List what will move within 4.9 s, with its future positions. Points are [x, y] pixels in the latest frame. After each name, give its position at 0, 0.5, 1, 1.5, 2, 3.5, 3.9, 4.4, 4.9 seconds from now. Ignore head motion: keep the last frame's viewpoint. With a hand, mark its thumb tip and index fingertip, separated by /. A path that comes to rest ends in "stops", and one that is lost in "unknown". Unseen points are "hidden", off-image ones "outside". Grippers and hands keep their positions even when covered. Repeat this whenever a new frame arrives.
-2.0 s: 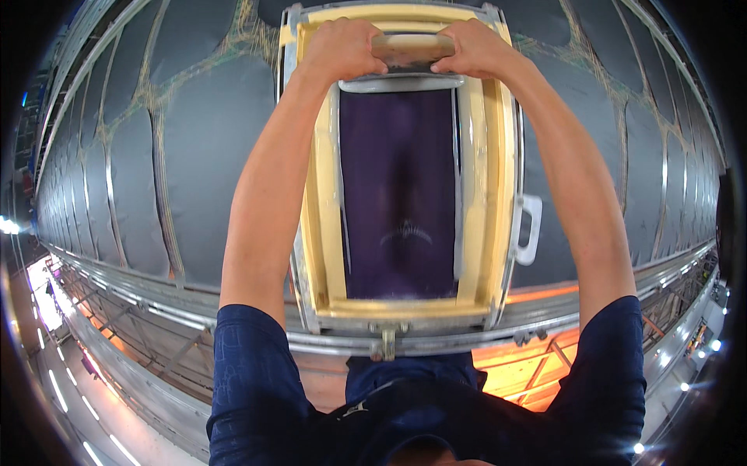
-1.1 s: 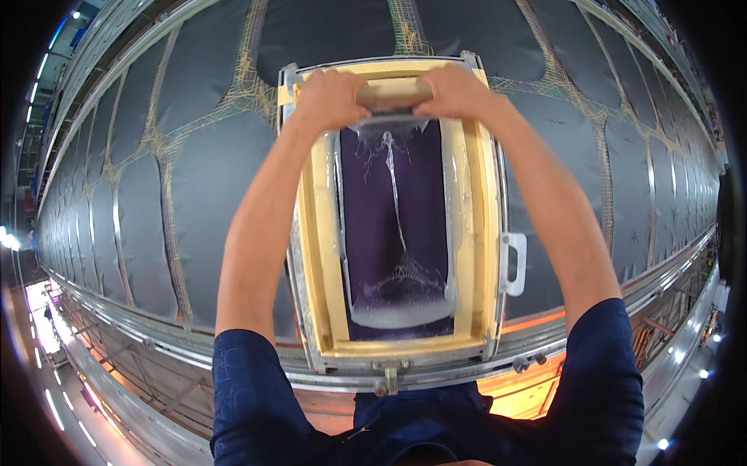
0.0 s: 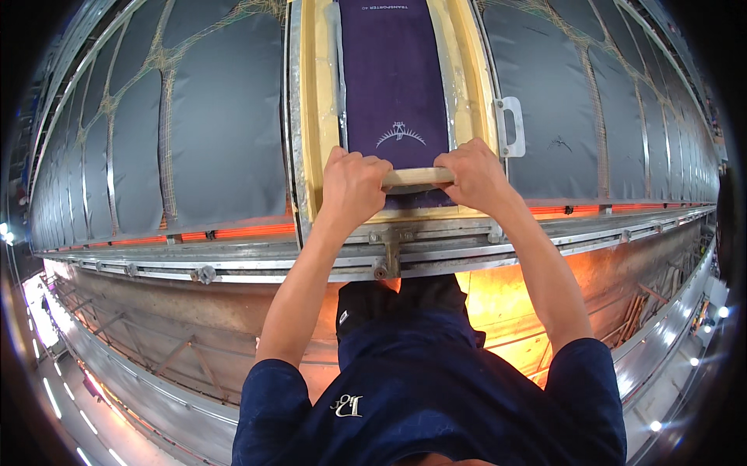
wooden-handled squeegee: [417, 179] [397, 41] outside [403, 69] [408, 183] [221, 65] [229, 13] [226, 59] [231, 188]
yellow screen printing frame with purple mesh: [393, 89] [393, 89] [393, 89] [393, 89] [389, 90] [237, 116] stops
left hand: [380, 182]/[386, 176] [372, 54]/[366, 38] outside [375, 85]/[372, 69] [379, 186]/[386, 167] [197, 77]/[203, 67] [213, 31]/[216, 17] [210, 77]/[210, 63] [212, 196]/[209, 187]
right hand: [441, 181]/[441, 167] [423, 52]/[423, 36] outside [426, 82]/[431, 68] [509, 95]/[519, 92] [285, 62]/[303, 56] [242, 13]/[251, 1] [238, 66]/[246, 53] [246, 191]/[249, 180]

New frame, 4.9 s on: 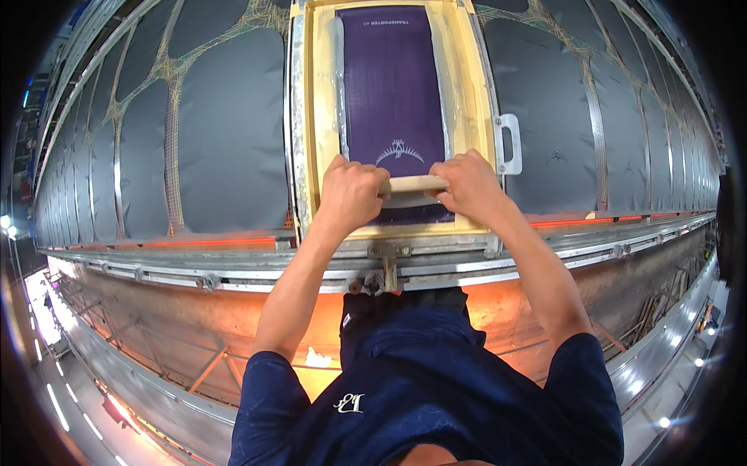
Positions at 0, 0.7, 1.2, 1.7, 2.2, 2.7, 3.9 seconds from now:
wooden-handled squeegee: [413, 188] outside [401, 87] [413, 172] outside [389, 27] [319, 209]
yellow screen printing frame with purple mesh: [392, 105] [392, 105] [392, 105] [392, 105] [392, 105] [392, 105] [312, 102]
left hand: [381, 194]/[381, 183] [367, 2]/outside [370, 98]/[367, 88] [377, 179]/[377, 170] [365, 0]/outside [367, 43]/[359, 28] [292, 219]/[291, 206]
right hand: [431, 192]/[439, 181] outside [419, 98]/[425, 83] [431, 182]/[439, 168] outside [410, 39]/[412, 25] [436, 93]/[441, 99]

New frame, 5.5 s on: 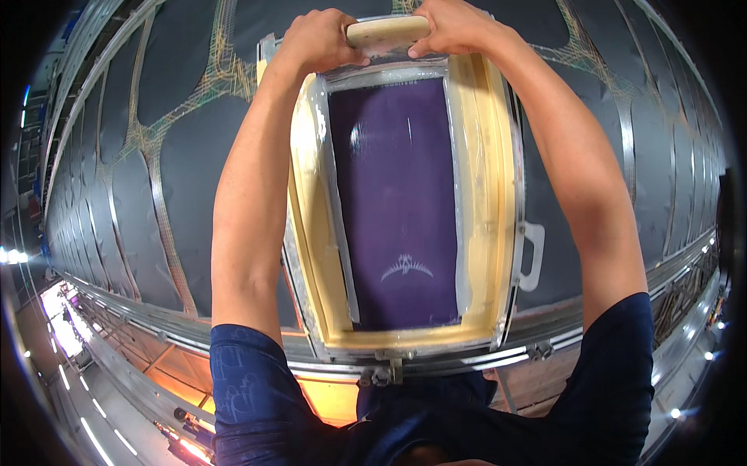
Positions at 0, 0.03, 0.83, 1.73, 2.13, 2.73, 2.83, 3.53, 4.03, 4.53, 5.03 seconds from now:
wooden-handled squeegee: [388, 36] [388, 43] [416, 226] [405, 98] [423, 309] [396, 61] [390, 32] [410, 165] [420, 311] [365, 318] [257, 339]
yellow screen printing frame with purple mesh: [394, 186] [394, 186] [394, 186] [394, 186] [394, 186] [394, 186] [394, 186] [394, 186] [400, 201] [339, 191] [220, 223]
left hand: [362, 63]/[356, 37] [362, 71]/[357, 43] [381, 234]/[375, 224] [374, 126]/[367, 97] [393, 310]/[389, 306] [362, 83]/[355, 64] [360, 54]/[354, 35] [381, 185]/[376, 160] [392, 315]/[391, 309] [333, 323]/[334, 312] [241, 337]/[240, 332]
right hand: [418, 57]/[425, 39] [420, 66]/[428, 47] [440, 234]/[447, 220] [430, 118]/[433, 94] [440, 307]/[449, 301] [425, 80]/[426, 55] [421, 50]/[421, 29] [435, 181]/[440, 159] [530, 216]/[537, 200] [494, 194]/[503, 195] [316, 211]/[333, 211]

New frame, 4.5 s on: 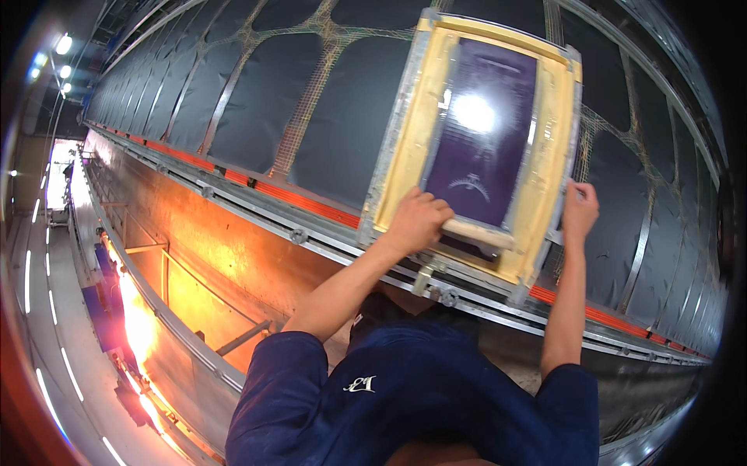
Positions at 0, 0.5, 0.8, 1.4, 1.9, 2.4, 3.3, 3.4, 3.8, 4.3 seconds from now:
wooden-handled squeegee: [465, 231] [338, 225] [357, 169] [413, 28] [399, 75] [367, 163] [411, 47] [400, 71] [359, 187] [406, 45]
yellow screen printing frame with purple mesh: [481, 140] [373, 116] [377, 118] stops
left hand: [431, 230]/[443, 216] [318, 220]/[327, 211] [335, 164]/[344, 157] [393, 37]/[399, 26] [377, 84]/[382, 68] [347, 158]/[349, 149] [389, 57]/[394, 41] [379, 77]/[384, 65] [340, 181]/[340, 174] [383, 54]/[387, 41]
right hand: [569, 181]/[572, 187] [466, 141]/[472, 149] [462, 149]/[469, 157] [424, 39]/[436, 32] [409, 89]/[422, 81] [383, 170]/[393, 164] [421, 62]/[433, 53] [410, 84]/[421, 75] [375, 193]/[382, 187] [417, 60]/[427, 52]

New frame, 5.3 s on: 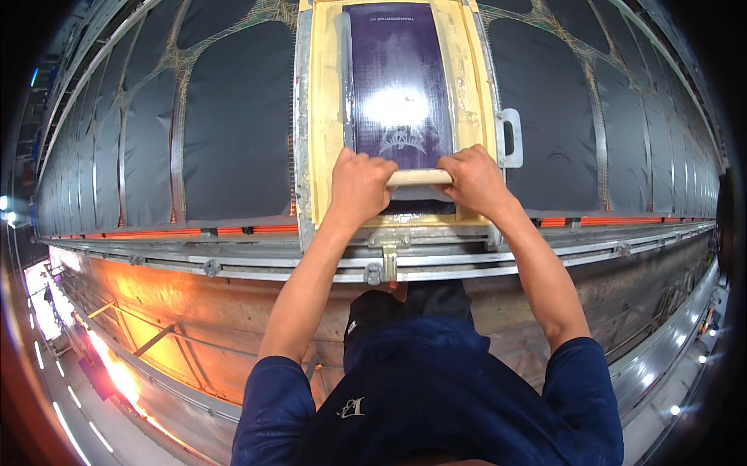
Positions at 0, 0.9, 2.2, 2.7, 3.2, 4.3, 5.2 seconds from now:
wooden-handled squeegee: [418, 181] [271, 196] [252, 15] [250, 106] [246, 116] [249, 150] [257, 9]
yellow screen printing frame with purple mesh: [397, 99] [275, 100] [256, 119] stops
left hand: [385, 181]/[389, 170] [249, 209]/[252, 190] [237, 32]/[240, 18] [228, 121]/[231, 109] [226, 127]/[225, 118] [228, 161]/[228, 152] [240, 27]/[243, 12]
right hand: [436, 184]/[441, 168] [381, 96]/[386, 98] [269, 18]/[277, 7] [272, 112]/[276, 95] [267, 117]/[273, 105] [268, 153]/[271, 141] [272, 15]/[280, 5]

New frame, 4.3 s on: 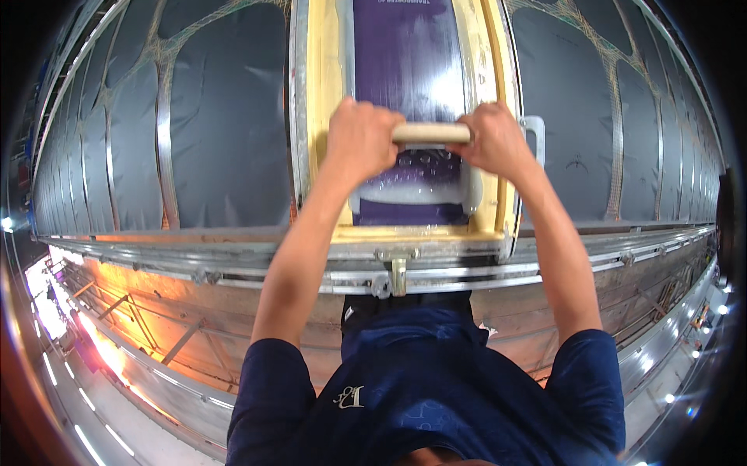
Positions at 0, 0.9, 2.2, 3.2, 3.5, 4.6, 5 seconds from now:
wooden-handled squeegee: [430, 135] outside [426, 208] [240, 228] [229, 74] [241, 170] [232, 89]
yellow screen printing frame with purple mesh: [409, 91] [409, 91] [410, 93] [239, 115] stops
left hand: [394, 143]/[395, 131] outside [389, 215]/[395, 198] [219, 234]/[222, 218] [206, 88]/[211, 76] [222, 179]/[218, 168] [214, 111]/[211, 93]
right hand: [454, 144]/[461, 131] outside [531, 107]/[535, 113] [338, 99]/[350, 101] [328, 93]/[346, 81] [261, 172]/[266, 158] [252, 98]/[263, 80]

